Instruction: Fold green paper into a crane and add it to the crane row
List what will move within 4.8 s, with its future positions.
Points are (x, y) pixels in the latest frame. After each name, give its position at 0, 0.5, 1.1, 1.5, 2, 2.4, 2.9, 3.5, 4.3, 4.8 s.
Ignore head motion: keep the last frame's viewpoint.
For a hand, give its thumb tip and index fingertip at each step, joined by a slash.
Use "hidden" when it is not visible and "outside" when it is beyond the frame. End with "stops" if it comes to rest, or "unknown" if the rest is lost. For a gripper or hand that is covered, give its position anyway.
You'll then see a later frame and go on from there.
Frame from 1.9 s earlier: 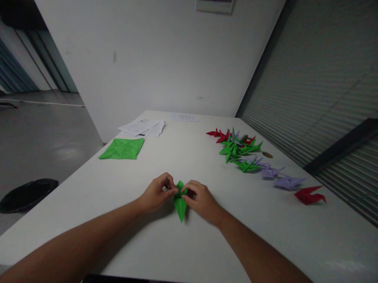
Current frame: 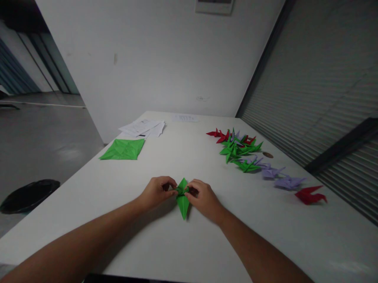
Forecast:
right hand: (188, 194)/(185, 194) (188, 194)/(186, 193) (190, 195)/(187, 189) (189, 191)/(185, 184) (189, 189)/(187, 191) (192, 190)/(186, 192) (191, 192)/(187, 192) (191, 191)/(190, 193) stops

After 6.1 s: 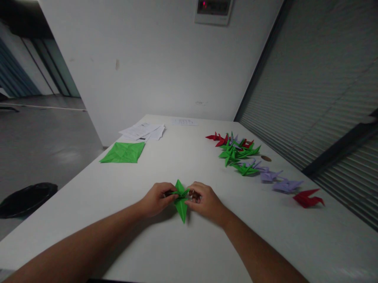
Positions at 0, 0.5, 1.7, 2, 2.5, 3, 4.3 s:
green paper crane: (181, 198) (182, 200) (190, 185) (197, 170) (209, 151) (211, 145) (213, 145)
creased green paper square: (124, 153) (124, 153) (124, 153) (124, 153) (124, 153) (124, 153) (143, 169)
left hand: (177, 195)/(177, 198) (176, 201)/(178, 198) (173, 191)/(173, 187) (171, 195)/(173, 197) (170, 195)/(172, 197) (169, 195)/(171, 197) (168, 188)/(167, 173)
right hand: (187, 202)/(185, 196) (186, 204)/(183, 199) (193, 185)/(192, 186) (201, 170)/(201, 172) (212, 152)/(212, 154) (214, 144)/(215, 145) (190, 174)/(190, 179)

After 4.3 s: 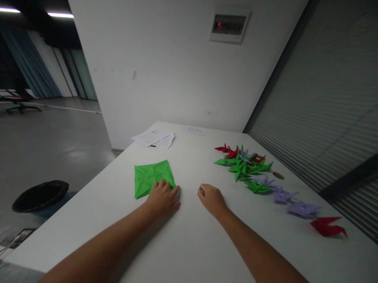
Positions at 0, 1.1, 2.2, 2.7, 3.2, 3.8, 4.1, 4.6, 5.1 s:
creased green paper square: (154, 178) (169, 190) (184, 192) (186, 192) (185, 198) (185, 200) (185, 199) (186, 197) (185, 201)
left hand: (180, 203)/(179, 187) (156, 183)/(154, 182) (171, 184)/(166, 183) (168, 186)/(167, 187) (162, 190)/(169, 191) (166, 194)/(169, 191) (165, 193)/(167, 185) (167, 191)/(166, 177) (168, 192)/(167, 187)
right hand: (201, 190)/(200, 194) (200, 193)/(200, 190) (202, 194)/(202, 195) (208, 196)/(205, 196) (211, 203)/(200, 202) (202, 201)/(201, 203) (206, 203)/(203, 202) (205, 197)/(210, 193) (207, 199)/(206, 199)

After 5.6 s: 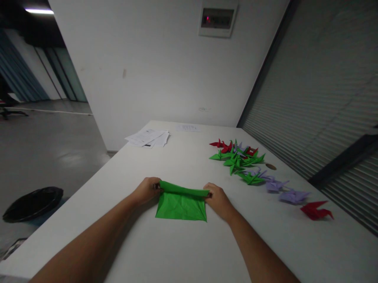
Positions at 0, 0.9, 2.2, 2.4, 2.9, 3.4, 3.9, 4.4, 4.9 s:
left hand: (161, 190)/(162, 191) (161, 193)/(166, 196) (174, 212)/(185, 201) (175, 211)/(185, 197) (177, 212)/(182, 193) (173, 210)/(175, 189) (167, 207)/(171, 187) (172, 203)/(176, 185) (175, 201)/(180, 196)
right hand: (207, 197)/(204, 199) (199, 202)/(194, 199) (206, 191)/(198, 191) (194, 193)/(188, 187) (184, 216)/(184, 193) (188, 216)/(191, 191) (193, 216)/(196, 190) (193, 218)/(194, 188) (199, 200)/(192, 185)

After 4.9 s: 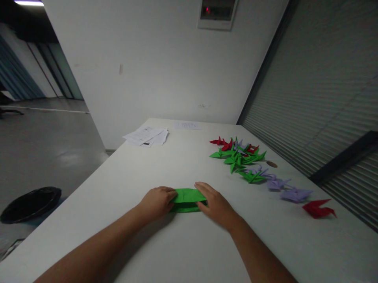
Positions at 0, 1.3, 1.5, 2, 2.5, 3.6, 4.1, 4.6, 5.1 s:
creased green paper square: (184, 200) (185, 202) (185, 199) (185, 194) (186, 192) (186, 205) (181, 209) (184, 235) (187, 209)
left hand: (175, 203)/(180, 197) (173, 189)/(170, 191) (171, 189)/(168, 191) (167, 185)/(164, 188) (167, 186)/(164, 188) (161, 192)/(165, 192) (161, 190)/(167, 191) (167, 228)/(184, 206) (174, 226)/(189, 214)
right hand: (199, 201)/(192, 186) (196, 195)/(194, 196) (198, 193)/(198, 196) (200, 191)/(200, 193) (203, 191)/(205, 194) (203, 200)/(198, 195) (198, 200)/(195, 198) (202, 202)/(192, 198) (210, 191)/(200, 188)

